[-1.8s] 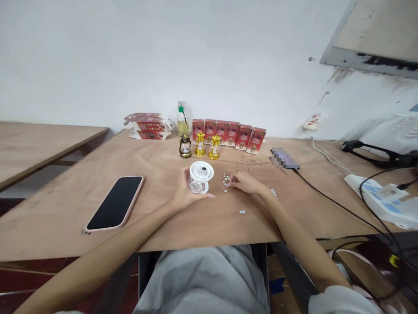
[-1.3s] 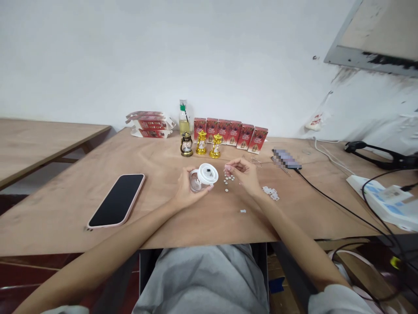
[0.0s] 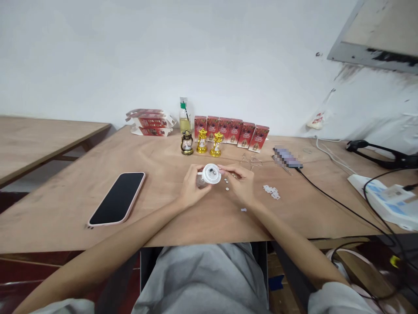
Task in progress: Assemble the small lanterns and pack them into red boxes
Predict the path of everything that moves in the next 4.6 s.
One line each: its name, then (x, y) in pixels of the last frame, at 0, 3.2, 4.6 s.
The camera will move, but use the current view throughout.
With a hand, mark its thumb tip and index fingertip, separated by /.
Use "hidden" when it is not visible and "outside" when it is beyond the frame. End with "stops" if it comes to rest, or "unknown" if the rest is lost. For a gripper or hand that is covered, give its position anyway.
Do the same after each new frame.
left hand: (210, 182)/(208, 170) (228, 244)/(242, 243) (216, 176)/(213, 172)
right hand: (221, 170)/(219, 166) (211, 183)/(214, 167) (215, 181)/(212, 167)

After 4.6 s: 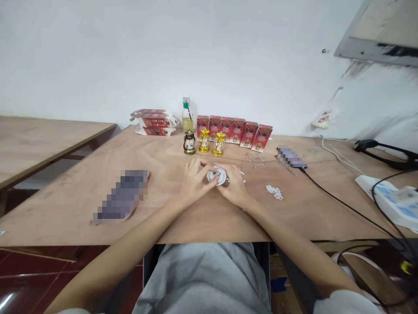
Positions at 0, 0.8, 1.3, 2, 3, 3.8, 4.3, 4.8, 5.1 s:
left hand: (217, 175)/(215, 172) (215, 178)/(216, 176) (216, 189)/(219, 162) (214, 178)/(215, 164) (214, 178)/(215, 165) (214, 179)/(215, 166) (215, 180)/(217, 167) (219, 181)/(219, 170) (219, 180)/(218, 170)
right hand: (216, 180)/(214, 166) (216, 182)/(212, 168) (213, 188)/(215, 166) (226, 179)/(228, 179) (229, 176)/(230, 178) (234, 161)/(234, 161) (230, 163)/(229, 162) (219, 173)/(217, 174) (219, 173)/(221, 168)

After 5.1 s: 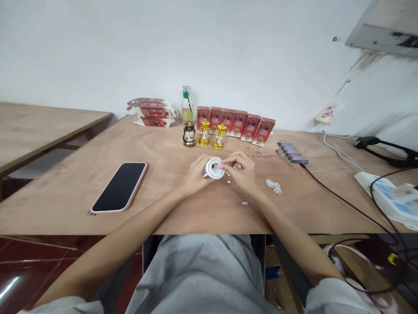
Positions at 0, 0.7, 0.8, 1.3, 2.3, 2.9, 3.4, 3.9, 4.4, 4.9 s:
white plastic lantern: (214, 168) (261, 147) (263, 146) (252, 150) (226, 153) (224, 160) (222, 161) (215, 165) stops
bunch of silver button batteries: (231, 174) (239, 169) (236, 168) (226, 168) (205, 168) (205, 168) (205, 168) (205, 168) (205, 168) hidden
left hand: (219, 174)/(218, 163) (241, 171)/(245, 159) (240, 172)/(244, 164) (228, 174)/(233, 171) (207, 175)/(207, 166) (204, 175)/(201, 171) (203, 163)/(201, 166) (212, 157)/(209, 160) (197, 147)/(193, 152) (210, 160)/(206, 163)
right hand: (219, 166)/(221, 161) (251, 146)/(261, 139) (253, 145)/(263, 139) (241, 152)/(250, 143) (216, 156)/(222, 142) (214, 164)/(218, 148) (213, 165)/(217, 151) (208, 169)/(209, 158) (204, 171)/(210, 158) (205, 172)/(208, 161)

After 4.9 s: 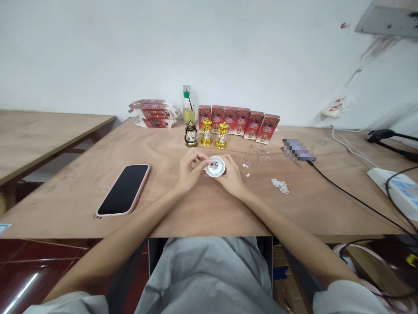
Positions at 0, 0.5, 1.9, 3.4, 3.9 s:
left hand: (213, 160)/(209, 163) (215, 167)/(213, 166) (212, 169)/(213, 166) (213, 169)/(212, 167) (218, 167)/(215, 156)

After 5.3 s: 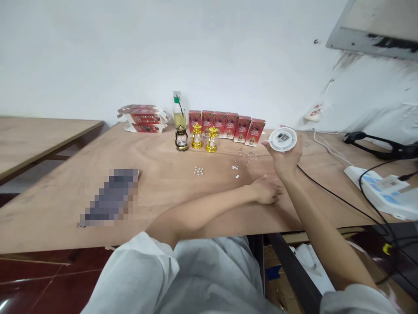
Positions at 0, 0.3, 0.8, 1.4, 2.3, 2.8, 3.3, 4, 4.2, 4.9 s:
white plastic lantern: (282, 140) (260, 138) (221, 143) (215, 162) (212, 164) (211, 165) (210, 166) (210, 166) stops
bunch of white battery covers: (274, 194) (247, 189) (212, 186) stops
white battery cover: hidden hidden hidden (200, 162) (200, 160) (201, 160) (205, 163) (207, 166) stops
left hand: (275, 198)/(287, 197) (251, 192)/(261, 196) (225, 180)/(225, 179) (204, 163)/(203, 157) (202, 159)/(200, 158) (204, 162)/(203, 159) (206, 164)/(203, 163) (205, 167)/(201, 168) (205, 168)/(201, 170) (208, 170)/(198, 175)
right hand: (263, 142)/(277, 129) (246, 140)/(261, 125) (212, 147)/(219, 133) (209, 165)/(212, 153) (207, 168)/(208, 155) (206, 169)/(207, 157) (206, 170)/(205, 159) (206, 169)/(206, 158) (205, 170)/(204, 160) (204, 171)/(202, 160)

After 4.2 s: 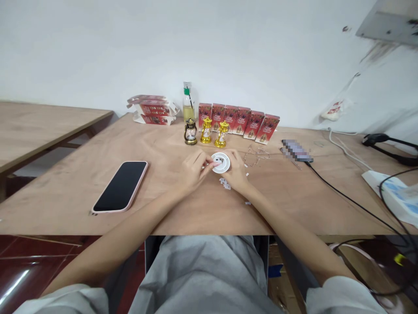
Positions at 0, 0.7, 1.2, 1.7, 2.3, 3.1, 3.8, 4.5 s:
white plastic lantern: (220, 162) (219, 165) (219, 165) (218, 166) (219, 164) (229, 157) (233, 153) (241, 149)
left hand: (216, 164)/(211, 165) (219, 166)/(209, 170) (222, 168)/(209, 173) (221, 164)/(213, 157) (218, 158)/(211, 167) (224, 173)/(213, 176) (224, 173)/(217, 171) (249, 205)/(249, 201)
right hand: (215, 165)/(215, 155) (214, 167)/(213, 155) (213, 167)/(212, 156) (217, 165)/(215, 156) (217, 164)/(214, 153) (220, 167)/(236, 145) (226, 156)/(238, 142) (239, 150)/(247, 137)

